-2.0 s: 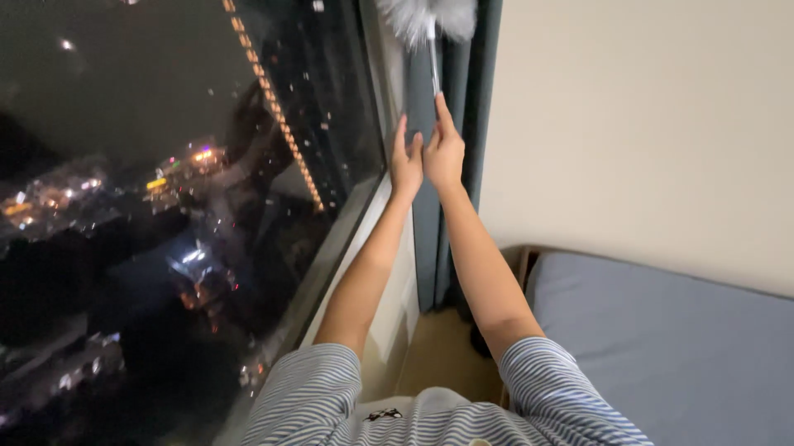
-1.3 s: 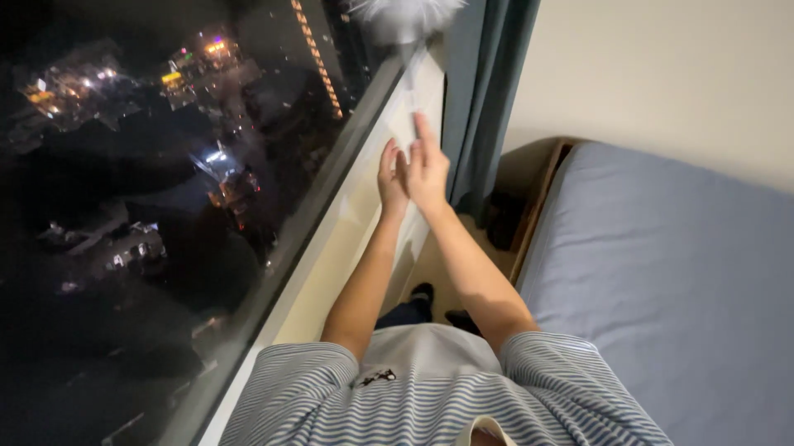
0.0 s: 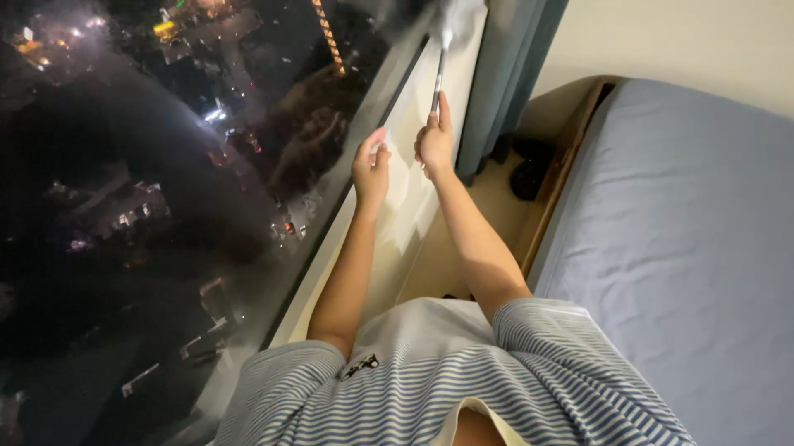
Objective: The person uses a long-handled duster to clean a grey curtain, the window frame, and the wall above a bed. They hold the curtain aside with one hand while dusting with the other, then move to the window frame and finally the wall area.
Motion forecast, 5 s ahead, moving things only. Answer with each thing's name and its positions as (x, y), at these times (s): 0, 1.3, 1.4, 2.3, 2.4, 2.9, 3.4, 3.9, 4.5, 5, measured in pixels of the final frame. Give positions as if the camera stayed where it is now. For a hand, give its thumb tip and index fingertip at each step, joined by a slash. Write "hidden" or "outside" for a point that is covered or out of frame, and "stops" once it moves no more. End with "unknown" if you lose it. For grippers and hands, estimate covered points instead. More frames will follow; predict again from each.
fluffy grey long-handled duster: (445, 41) (438, 86) (448, 94) (450, 75) (455, 74) (446, 45) (461, 34) outside outside (451, 51)
left hand: (384, 145)/(381, 129) (394, 166)/(392, 154) (406, 164)/(402, 151) (431, 145)/(426, 127) (429, 142)/(429, 128) (430, 121)/(430, 111) (436, 106)/(438, 98) (428, 101)/(427, 88) (419, 92)/(417, 73) (436, 124)/(445, 131)
right hand: (432, 114)/(439, 94) (427, 149)/(433, 133) (430, 150)/(434, 140) (478, 128)/(486, 119) (482, 130)/(488, 123) (485, 122)/(494, 110) (491, 116)/(498, 109) (468, 110)/(459, 109) (416, 78)/(407, 60) (439, 114)/(433, 119)

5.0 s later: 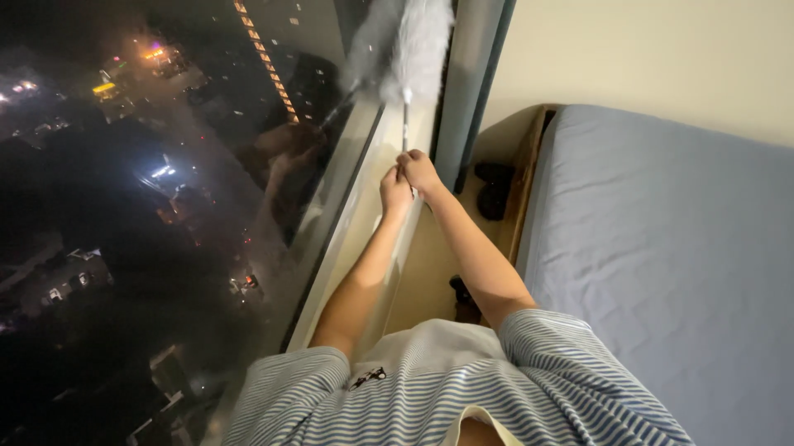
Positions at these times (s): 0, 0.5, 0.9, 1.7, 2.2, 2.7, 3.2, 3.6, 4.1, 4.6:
fluffy grey long-handled duster: (407, 95) (399, 34) (415, 85) (441, 99) (430, 103) (397, 90) (422, 111) (437, 116) (395, 103) (389, 90)
left hand: (401, 161)/(410, 166) (375, 164)/(385, 157) (376, 173)/(385, 165) (377, 185)/(380, 174) (366, 185)/(366, 174) (365, 185)/(366, 176) (374, 195)/(376, 185) (383, 201)/(386, 190) (375, 203)/(378, 194) (359, 213)/(363, 202)
right hand: (403, 151)/(397, 156) (412, 116)/(404, 119) (420, 148)/(414, 152) (433, 156)/(431, 144) (421, 162)/(426, 150) (398, 167)/(404, 145) (416, 177)/(423, 159) (428, 178)/(433, 162) (396, 183)/(401, 159) (387, 181)/(397, 156)

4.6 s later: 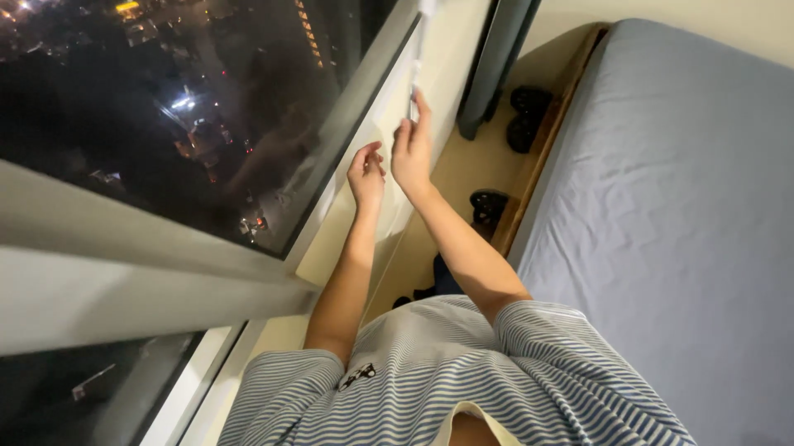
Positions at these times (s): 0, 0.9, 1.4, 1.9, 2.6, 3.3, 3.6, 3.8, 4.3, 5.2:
fluffy grey long-handled duster: (426, 15) (363, 11) (437, 52) (413, 57) (395, 101) (359, 90) (394, 99) (387, 93) (402, 77) (370, 120)
left hand: (375, 156)/(380, 145) (364, 154)/(370, 145) (374, 145)/(375, 133) (379, 159)/(380, 148) (363, 173)/(362, 160) (333, 170)/(330, 157) (337, 167)/(333, 154) (342, 163)/(338, 151) stops
right hand: (409, 122)/(423, 96) (383, 120)/(392, 92) (418, 117)/(424, 103) (405, 137)/(415, 119) (385, 176)/(393, 158) (353, 156)/(353, 160) (378, 161)/(374, 169) (373, 161)/(368, 170) (374, 163)/(371, 171) (351, 182)/(339, 185)

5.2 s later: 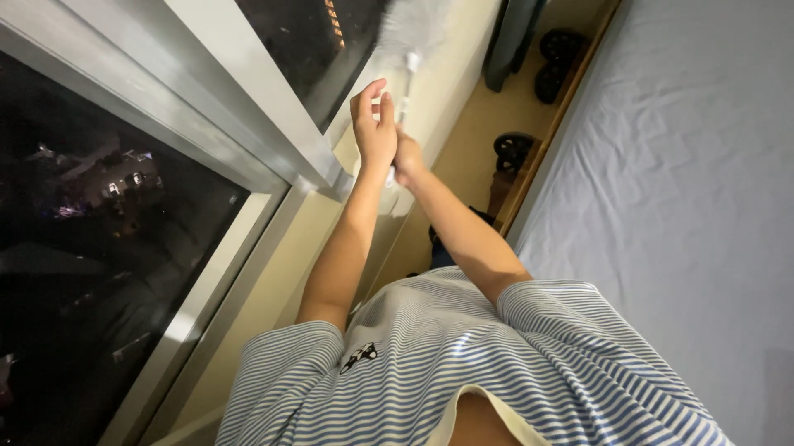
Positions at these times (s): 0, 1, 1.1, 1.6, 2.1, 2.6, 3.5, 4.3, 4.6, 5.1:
fluffy grey long-handled duster: (412, 62) (421, 41) (416, 17) (391, 59) (433, 48) (430, 48) (421, 58) (417, 72) (404, 72) (439, 65)
left hand: (386, 98)/(382, 84) (393, 107)/(390, 91) (392, 105)/(388, 90) (395, 124)/(389, 107) (400, 128)/(390, 108) (402, 129)/(384, 105) (394, 128)/(386, 109) (400, 126)/(389, 105) (385, 118)/(373, 95) (387, 119)/(375, 97)
right hand: (390, 129)/(378, 132) (389, 108)/(379, 111) (390, 107)/(381, 112) (376, 152)/(392, 123) (408, 120)/(397, 128) (401, 115)/(396, 127) (393, 132)/(396, 147) (388, 146)/(391, 143) (372, 152)/(378, 146) (395, 121)/(392, 136)

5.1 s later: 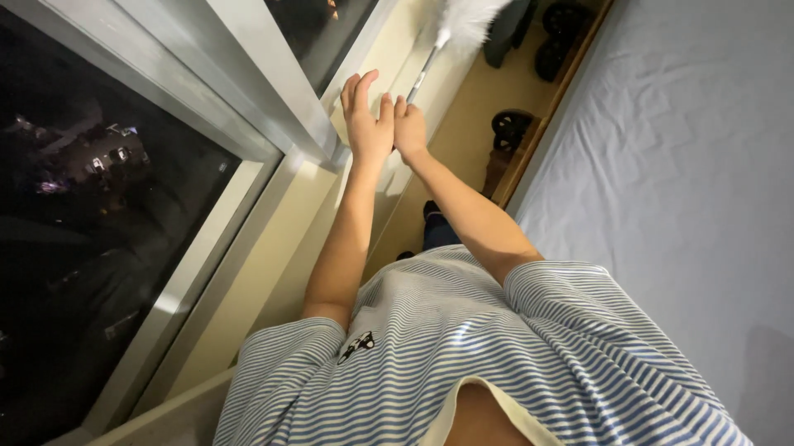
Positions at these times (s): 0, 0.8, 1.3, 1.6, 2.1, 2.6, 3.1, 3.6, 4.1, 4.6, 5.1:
fluffy grey long-handled duster: (442, 40) (428, 1) outside (427, 25) outside outside outside outside outside outside outside
left hand: (386, 97)/(375, 72) (417, 86)/(415, 69) (400, 55)/(393, 31) (415, 81)/(420, 79) (421, 67)/(410, 40) (411, 72)/(405, 51) (391, 60)/(384, 37) (374, 47)/(365, 25) (386, 33)/(379, 9) (387, 36)/(385, 15) (391, 3)/outside
right hand: (394, 99)/(390, 115) (403, 108)/(393, 102) (426, 106)/(414, 126) (406, 115)/(396, 124) (403, 94)/(412, 83) (431, 71)/(428, 65) (424, 61)/(416, 62) (407, 29)/(405, 8) (443, 11)/outside (444, 4)/outside outside

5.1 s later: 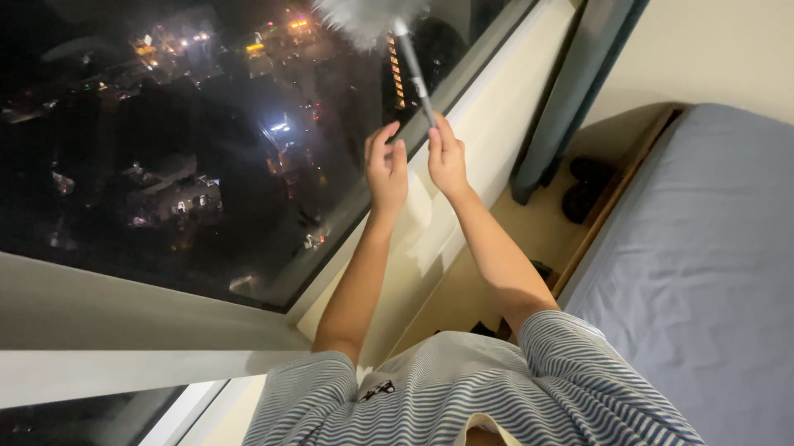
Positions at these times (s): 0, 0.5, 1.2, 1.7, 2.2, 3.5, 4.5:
fluffy grey long-handled duster: (401, 30) (410, 13) (434, 20) (490, 18) (418, 33) (496, 108) (491, 99)
left hand: (400, 142)/(395, 124) (392, 120)/(380, 98) (385, 117)/(372, 91) (394, 123)/(383, 97) (405, 134)/(393, 107) (425, 166)/(418, 142) (435, 171)/(438, 160)
right hand: (432, 129)/(431, 110) (438, 121)/(431, 127) (447, 111)/(436, 126) (471, 93)/(457, 112) (440, 125)/(439, 135) (475, 165)/(464, 177) (473, 173)/(464, 188)

